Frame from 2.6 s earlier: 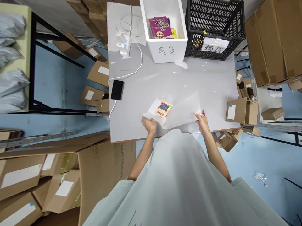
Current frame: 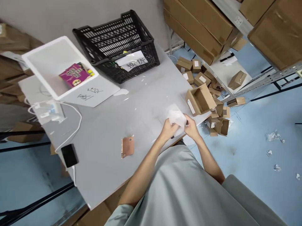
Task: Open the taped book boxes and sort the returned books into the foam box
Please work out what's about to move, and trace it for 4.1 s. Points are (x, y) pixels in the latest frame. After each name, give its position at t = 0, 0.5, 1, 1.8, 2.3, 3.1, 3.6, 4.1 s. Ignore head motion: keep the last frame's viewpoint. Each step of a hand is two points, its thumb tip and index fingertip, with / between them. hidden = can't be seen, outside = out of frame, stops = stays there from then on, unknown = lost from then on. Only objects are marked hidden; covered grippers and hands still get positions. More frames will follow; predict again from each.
peach-colored small book: (128, 146) (128, 146) (128, 146) (114, 149) (118, 147) (122, 149) (120, 149) (107, 162)
white foam wrapping sheet: (177, 117) (212, 93) (198, 96) (185, 108) hidden hidden hidden hidden
left hand: (181, 121)/(182, 120) (205, 102)/(205, 98) (181, 112)/(181, 109) (124, 149)/(108, 152) (115, 152)/(115, 150) (111, 163)/(114, 154) (110, 161)/(112, 150) (80, 172)/(117, 149)
right hand: (179, 124)/(178, 116) (207, 103)/(209, 96) (202, 109)/(201, 108) (139, 147)/(139, 143) (125, 159)/(129, 156) (113, 155)/(125, 147) (115, 156)/(123, 148) (103, 179)/(101, 170)

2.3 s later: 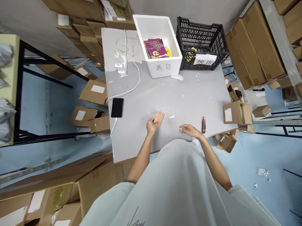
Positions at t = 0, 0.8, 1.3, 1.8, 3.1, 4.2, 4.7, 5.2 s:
peach-colored small book: (159, 118) (188, 120) (191, 119) (185, 124) (184, 124) (192, 129) (186, 123) (181, 118)
left hand: (159, 121)/(158, 120) (184, 125)/(179, 121) (192, 123)/(185, 117) (179, 121)/(189, 118) (186, 126)/(185, 122) (190, 130)/(188, 132) (181, 126)/(182, 125) (181, 123)/(178, 119)
right hand: (179, 129)/(179, 129) (197, 120)/(194, 119) (201, 121)/(196, 119) (193, 132)/(189, 126) (193, 130)/(192, 121) (199, 125)/(197, 126) (195, 124)/(192, 124) (196, 120)/(190, 125)

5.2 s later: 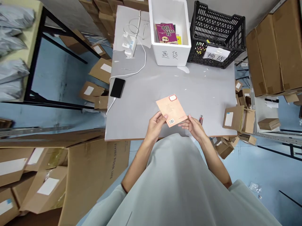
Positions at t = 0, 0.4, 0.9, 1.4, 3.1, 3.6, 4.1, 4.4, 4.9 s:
peach-colored small book: (172, 110) (170, 110) (180, 96) (208, 60) hidden hidden hidden hidden hidden
white foam wrapping sheet: hidden hidden hidden hidden (244, 122) (247, 133) (261, 153) (268, 152) hidden
small open cardboard box: (238, 119) (238, 119) (238, 119) (238, 119) (242, 121) (246, 132) (260, 154) (267, 154) hidden
left hand: (168, 114)/(169, 111) (169, 112)/(169, 110) (178, 100)/(171, 93) (201, 68)/(198, 61) (239, 127)/(234, 123) (240, 134)/(233, 133) (259, 152)/(255, 151) (263, 156)/(257, 153) (229, 145)/(218, 147)
right hand: (186, 115)/(180, 119) (175, 124)/(177, 115) (182, 100)/(184, 103) (210, 65)/(210, 70) (249, 127)/(248, 128) (249, 144)/(246, 145) (263, 164)/(258, 165) (261, 158)/(260, 158) (242, 145)/(235, 142)

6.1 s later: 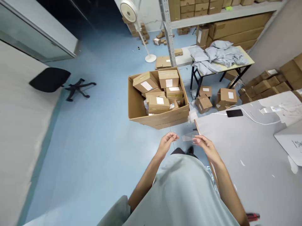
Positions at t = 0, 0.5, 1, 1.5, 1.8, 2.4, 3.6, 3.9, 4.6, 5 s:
taped cardboard box with wide white label: (159, 104) (159, 104) (156, 102) (155, 100) (187, 93) (229, 163) (234, 164) stops
small taped cardboard box: hidden (151, 112) (151, 112) (151, 112) (151, 112) (151, 112) (151, 112) (149, 111) (145, 103) (199, 100)
left hand: (176, 135)/(176, 138) (154, 113)/(154, 116) (149, 107)/(148, 107) unknown
right hand: (197, 139)/(194, 137) (174, 107)/(174, 110) (163, 103)/(165, 103) (163, 100)/(165, 100) (190, 103)/(197, 102) (226, 180)/(223, 175) (164, 105)/(165, 106) (157, 110)/(156, 110) (149, 104)/(152, 103) (201, 122)/(197, 124)

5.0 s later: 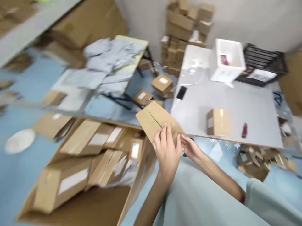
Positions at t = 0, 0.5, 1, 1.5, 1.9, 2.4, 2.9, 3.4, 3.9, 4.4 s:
small taped cardboard box: (158, 124) (261, 118) (238, 118) stops
long taped cardboard box with blue-marked label: (61, 184) (61, 184) (61, 184) (61, 184) (61, 184) (57, 186) outside (190, 120) (270, 120) (249, 117)
left hand: (179, 136)/(171, 122) (273, 141)/(278, 127) (248, 139)/(249, 131) (183, 133)/(181, 128) (118, 178)/(117, 176) (49, 208)/(56, 207) outside (180, 130)/(170, 120) (266, 108)/(264, 104) (242, 110)/(240, 105)
right hand: (182, 136)/(181, 140) (271, 138)/(256, 134) (249, 129)/(241, 130) (213, 123)/(210, 120) (129, 151)/(134, 147) (35, 192)/(52, 174) (28, 225)/(44, 192) (213, 147)/(214, 134) (277, 137)/(269, 133) (256, 129)/(249, 127)

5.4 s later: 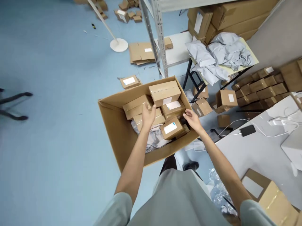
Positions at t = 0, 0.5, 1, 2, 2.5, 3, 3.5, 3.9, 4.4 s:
taped cardboard box with long white label: (165, 93) (175, 101) (196, 116) outside outside outside hidden hidden hidden

